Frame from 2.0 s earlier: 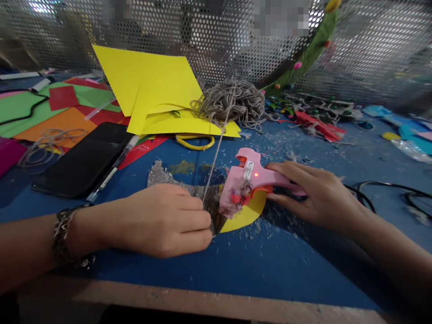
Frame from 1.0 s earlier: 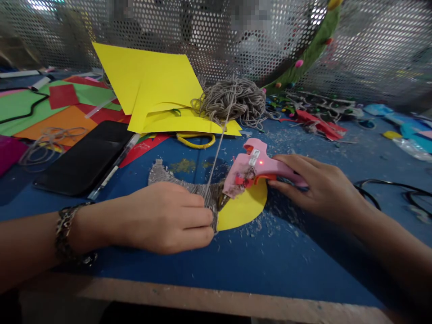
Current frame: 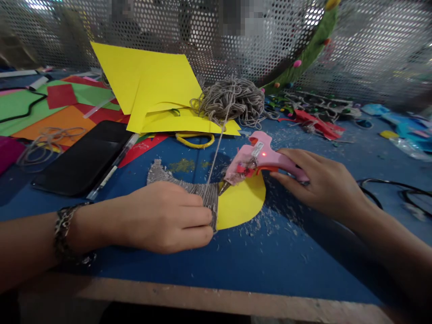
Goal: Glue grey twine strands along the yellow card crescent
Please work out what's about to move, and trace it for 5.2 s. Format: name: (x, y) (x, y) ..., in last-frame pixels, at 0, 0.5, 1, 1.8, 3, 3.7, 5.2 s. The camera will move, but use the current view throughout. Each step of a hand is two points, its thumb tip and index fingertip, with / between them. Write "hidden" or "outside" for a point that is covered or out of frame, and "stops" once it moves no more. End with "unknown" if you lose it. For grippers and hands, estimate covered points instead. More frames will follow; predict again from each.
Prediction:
pink hot glue gun: (261, 157) (262, 154) (262, 151) hidden (316, 148) stops
grey twine strand: (213, 167) (212, 168) (214, 164) (221, 167) (240, 145) (238, 148) (236, 151)
left hand: (207, 229)/(205, 232) (208, 229)/(203, 232) (207, 230)/(204, 232) (202, 246)/(214, 227) (203, 281)/(214, 236) (203, 282)/(216, 237) (203, 273)/(217, 231)
right hand: (273, 173)/(272, 155) (274, 168)/(272, 150) (278, 165)/(274, 149) (293, 151)/(279, 144) (225, 170)/(230, 174) (221, 169)/(225, 174) (218, 168)/(225, 172)

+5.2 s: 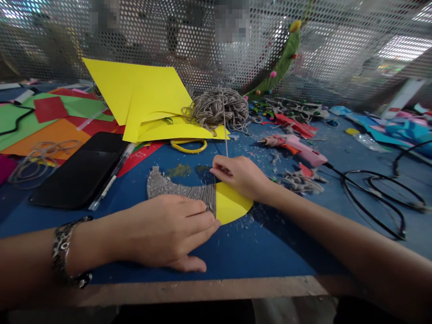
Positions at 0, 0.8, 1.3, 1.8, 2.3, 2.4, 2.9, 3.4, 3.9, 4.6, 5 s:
yellow card crescent partly wrapped in twine: (212, 202) (211, 204) (212, 206) (211, 205) (212, 204) (211, 204) (212, 203) (211, 201) (207, 201) (209, 203) (221, 198)
grey twine strand: (227, 154) (227, 155) (228, 155) (228, 155) (227, 155) (228, 155) (229, 154) (228, 154) (229, 152) (229, 150) (240, 147)
left hand: (207, 267)/(216, 227) (206, 222)/(192, 222) (209, 201)/(212, 194) (207, 212)/(217, 196) (206, 214)/(215, 191) (207, 214)/(215, 191) (204, 216)/(213, 201) (212, 203)/(204, 206) unknown
right hand: (213, 170)/(219, 174) (213, 170)/(219, 174) (213, 170)/(218, 174) (212, 171)/(217, 174) (212, 169)/(217, 174) (212, 169)/(217, 174) (212, 169)/(216, 172) (213, 169)/(216, 173) (214, 170)/(216, 173) (214, 172)/(218, 175) (238, 180)/(231, 178)

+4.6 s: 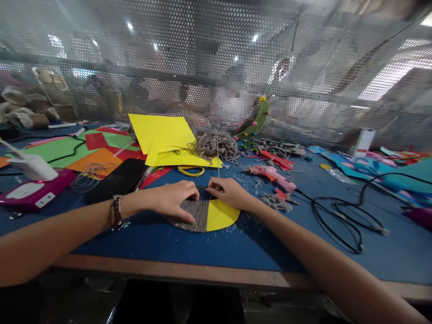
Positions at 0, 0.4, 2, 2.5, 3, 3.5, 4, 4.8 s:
pink hot glue gun: (271, 176) (271, 176) hidden (274, 165) (245, 187) (240, 196) (240, 196) (241, 192)
yellow card crescent partly wrapped in twine: (204, 215) (213, 210) (216, 214) stops
grey twine strand: (219, 175) (223, 171) (211, 184) (210, 184) (209, 188) (210, 192) stops
left hand: (196, 219)/(196, 202) (198, 206)/(204, 194) (210, 205)/(203, 211) (208, 205)/(203, 210) (207, 205)/(202, 211) (207, 210)/(202, 214) stops
right hand: (208, 190)/(211, 193) (221, 192)/(218, 192) unknown

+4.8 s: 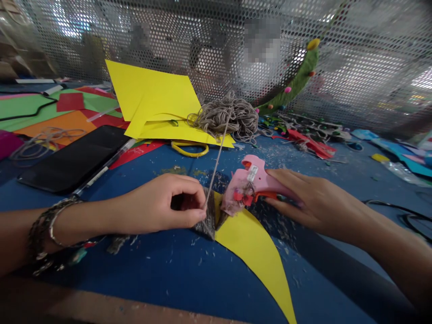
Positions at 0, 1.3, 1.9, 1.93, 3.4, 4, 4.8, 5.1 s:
pink hot glue gun: (255, 183) (257, 173) (260, 166) (260, 166) (281, 157) (290, 163) stops
yellow card crescent partly wrapped in twine: (217, 217) (217, 220) (217, 218) (217, 218) (222, 223) (215, 218) (203, 246) (201, 242)
grey twine strand: (211, 184) (211, 186) (211, 185) (211, 185) (225, 181) (246, 161) (236, 173) (236, 174)
left hand: (204, 214)/(195, 218) (203, 216)/(195, 220) (203, 214)/(194, 219) (203, 214)/(194, 219) (205, 219)/(204, 216) (189, 237)/(208, 188) outside/(192, 276) outside/(189, 274)
right hand: (267, 198)/(261, 178) (268, 190)/(265, 176) (268, 184)/(266, 170) (268, 184)/(265, 169) (288, 155)/(278, 152) (232, 198)/(230, 200) (216, 210)/(227, 214) (216, 209)/(229, 212)

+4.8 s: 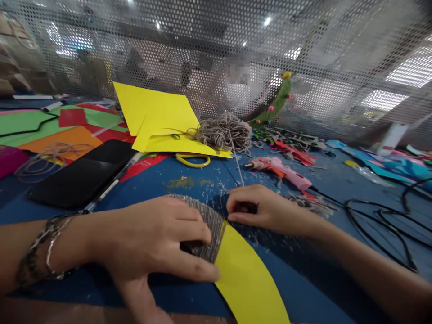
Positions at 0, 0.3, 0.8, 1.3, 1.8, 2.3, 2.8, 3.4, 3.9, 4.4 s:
yellow card crescent partly wrapped in twine: (221, 249) (218, 246) (217, 245) (217, 245) (217, 244) (220, 245) (218, 245) (253, 205) (235, 228) (221, 239)
grey twine strand: (242, 181) (241, 182) (239, 180) (240, 181) (241, 181) (245, 179) (234, 188) (258, 165) (240, 159) (213, 174)
left hand: outside/(214, 280) outside/(210, 279) outside/(209, 278) outside/(210, 277) (175, 319)/(210, 276) (183, 287)/(221, 259) (197, 245)/(209, 211) (257, 189)/(252, 168) (216, 298)/(234, 229) (192, 266)/(212, 226)
right hand: (226, 216)/(235, 220) (226, 215)/(237, 218) (223, 211)/(234, 215) (220, 207)/(237, 214) (221, 205)/(237, 212) (222, 204)/(235, 211) (256, 167)/(246, 158) (283, 215)/(287, 230) (287, 238)/(263, 224) (261, 268)/(240, 236)

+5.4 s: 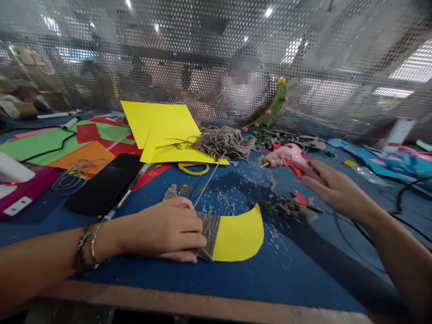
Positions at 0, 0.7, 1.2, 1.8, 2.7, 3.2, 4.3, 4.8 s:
pink hot glue gun: (292, 157) (245, 203) (243, 204) (243, 202) (243, 203) (246, 198) (245, 199) (248, 195)
left hand: (201, 257)/(200, 247) (199, 246)/(201, 254) (199, 247)/(197, 251) (201, 248)/(197, 249) stops
right hand: (299, 175)/(301, 172) (252, 220)/(248, 201) (255, 216)/(249, 199) (254, 212)/(250, 197) (256, 216)/(249, 200) (256, 209)/(252, 196) (257, 210)/(251, 196) (260, 206)/(254, 192)

